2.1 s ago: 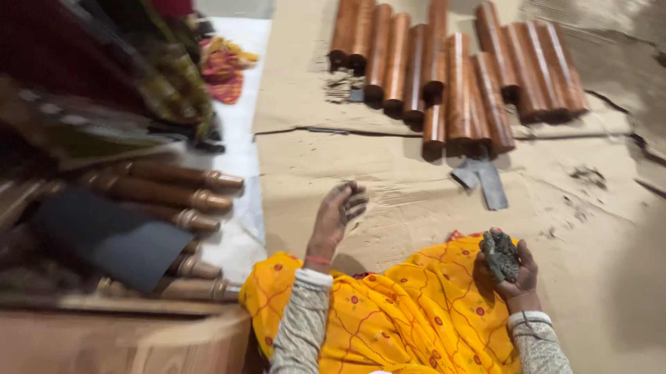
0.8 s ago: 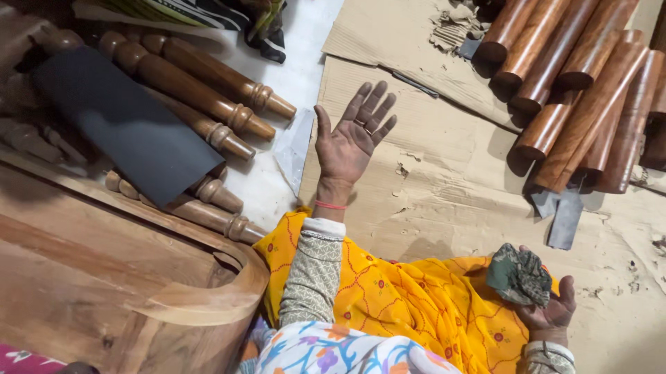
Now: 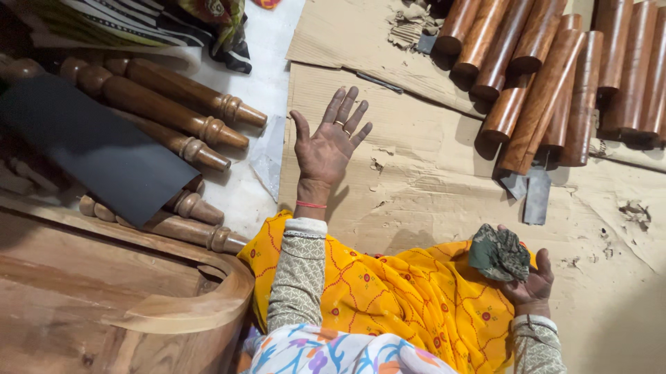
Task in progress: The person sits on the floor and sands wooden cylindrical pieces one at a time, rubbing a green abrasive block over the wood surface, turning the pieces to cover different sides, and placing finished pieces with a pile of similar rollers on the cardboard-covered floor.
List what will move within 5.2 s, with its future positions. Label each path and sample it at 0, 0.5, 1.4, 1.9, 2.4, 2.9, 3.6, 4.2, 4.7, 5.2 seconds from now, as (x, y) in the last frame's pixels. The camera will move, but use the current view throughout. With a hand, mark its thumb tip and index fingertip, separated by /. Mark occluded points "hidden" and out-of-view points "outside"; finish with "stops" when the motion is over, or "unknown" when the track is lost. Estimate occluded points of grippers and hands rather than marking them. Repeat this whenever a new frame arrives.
green patterned abrasive cloth pad: (499, 255) (497, 250) (501, 259) (500, 263) (492, 260) (485, 242) (476, 213) (416, 198) (406, 214) (399, 233)
polished wooden cylinder: hidden hidden hidden (368, 66) (324, 127) (325, 123) (447, 196) (384, 219) (398, 256) (446, 269)
left hand: (290, 111)/(345, 89) (291, 108)/(347, 91) (300, 114)/(347, 96) (310, 121)/(308, 107) (383, 155)/(373, 129) (384, 146)/(404, 129) (442, 194)/(435, 139) (369, 206)/(361, 169) (405, 294)/(395, 203) (447, 315)/(432, 217)
right hand: (550, 243)/(496, 223) (549, 239)/(498, 219) (553, 255)/(503, 232) (553, 257)/(502, 235) (544, 256)/(494, 232) (536, 240)/(493, 217) (506, 216)/(493, 191) (417, 188)/(406, 192) (403, 212)/(397, 211) (412, 234)/(394, 233)

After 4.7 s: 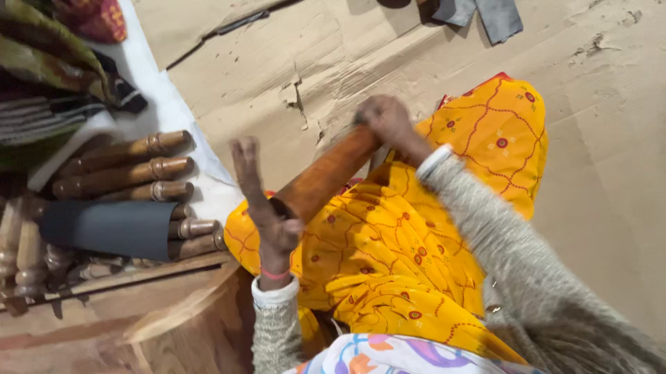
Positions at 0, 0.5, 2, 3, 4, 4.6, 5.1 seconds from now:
green patterned abrasive cloth pad: (360, 117) (335, 149) (442, 84) outside (451, 75) (437, 111) (340, 122)
polished wooden cylinder: (326, 177) (351, 168) (444, 112) (424, 34) (406, 8) (404, 98) (353, 161)
left hand: (297, 221)/(243, 147) (329, 222)/(264, 142) (459, 118)/(446, 76) (456, 44)/(400, 15) (420, 25)/(369, 6) (360, 84)/(391, 77) (368, 130)/(344, 100)
right hand: (352, 118)/(350, 120) (343, 143)/(336, 151) (462, 131)/(439, 92) outside (451, 90)/(444, 67) (408, 151)/(427, 103) (346, 153)/(331, 108)

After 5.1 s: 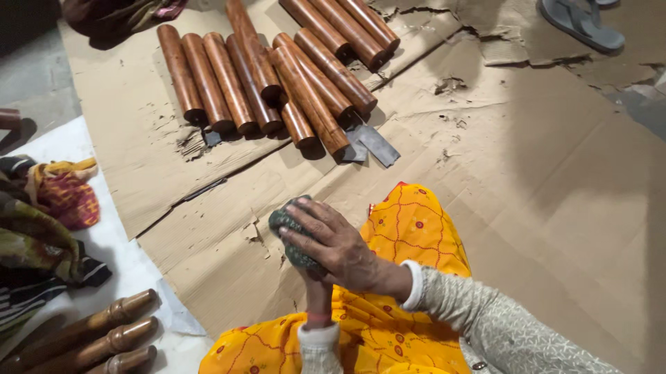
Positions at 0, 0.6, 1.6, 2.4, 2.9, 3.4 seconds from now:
green patterned abrasive cloth pad: (297, 235) (410, 197) (332, 211) (291, 235) (360, 250) (384, 277)
polished wooden cylinder: (315, 274) (328, 199) (340, 232) (261, 254) (268, 259) (325, 258)
left hand: (320, 246)/(296, 229) (353, 201)/(312, 187) (357, 216)/(333, 203) (288, 247)/(257, 231) (209, 262)/(224, 243) (283, 242)/(304, 224)
right hand: (307, 259)/(288, 225) (404, 209)/(394, 189) (336, 236)/(328, 224) (277, 216)/(275, 221) (333, 237)/(329, 258) (370, 283)/(352, 276)

